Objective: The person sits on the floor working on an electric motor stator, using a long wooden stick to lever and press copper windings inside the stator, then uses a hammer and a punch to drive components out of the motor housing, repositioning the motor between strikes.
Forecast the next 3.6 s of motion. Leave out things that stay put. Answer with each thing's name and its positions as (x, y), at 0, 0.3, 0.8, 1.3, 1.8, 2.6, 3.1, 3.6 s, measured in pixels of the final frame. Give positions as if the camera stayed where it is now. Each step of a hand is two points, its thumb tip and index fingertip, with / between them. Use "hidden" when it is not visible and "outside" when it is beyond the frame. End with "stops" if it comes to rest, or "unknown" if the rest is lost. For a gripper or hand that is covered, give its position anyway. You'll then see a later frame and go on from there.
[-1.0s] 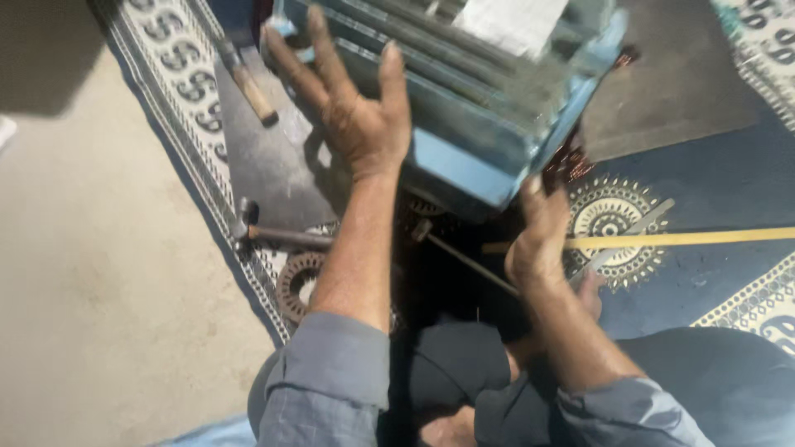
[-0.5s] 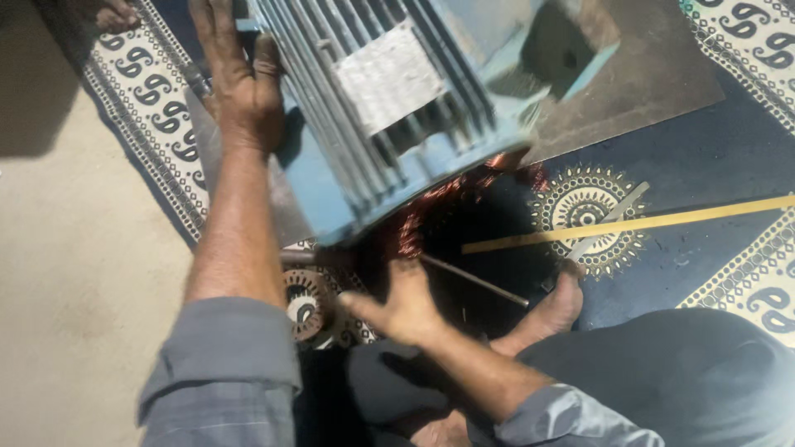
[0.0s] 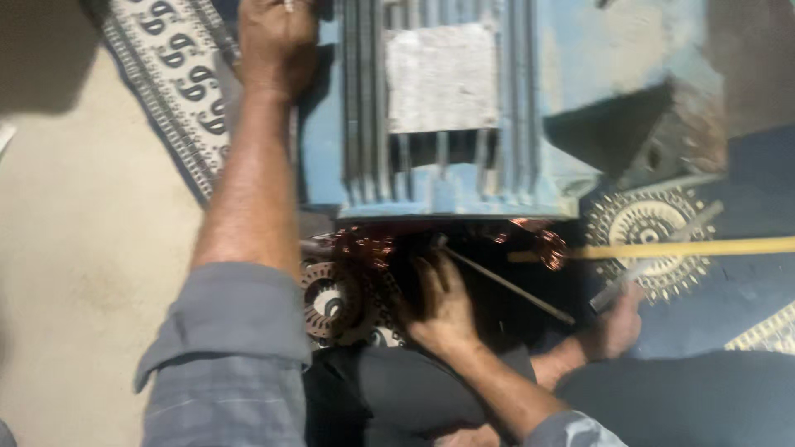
blue electric motor housing with copper windings: (466, 106) (444, 100) stops
wooden-handled chisel: (232, 60) (232, 60) (255, 81) (138, 376) (296, 396) (326, 403) (466, 266) (470, 251)
ball-peen hammer with dark handle: (316, 246) (316, 246) (316, 246) (316, 246) (294, 247) (436, 339) (627, 354) (506, 316)
left hand: outside (237, 89)/(215, 79) (309, 122)/(294, 110) (257, 352)/(245, 292) (351, 413)/(356, 371) (366, 369)/(385, 360) (484, 257)/(496, 264) (479, 246)/(516, 254)
right hand: (395, 304)/(415, 259) (418, 299)/(420, 261) (422, 298)/(422, 266) (392, 292)/(389, 257) (361, 256)/(349, 226) (502, 374)/(497, 327) (601, 397)/(591, 351) (545, 315)/(551, 280)

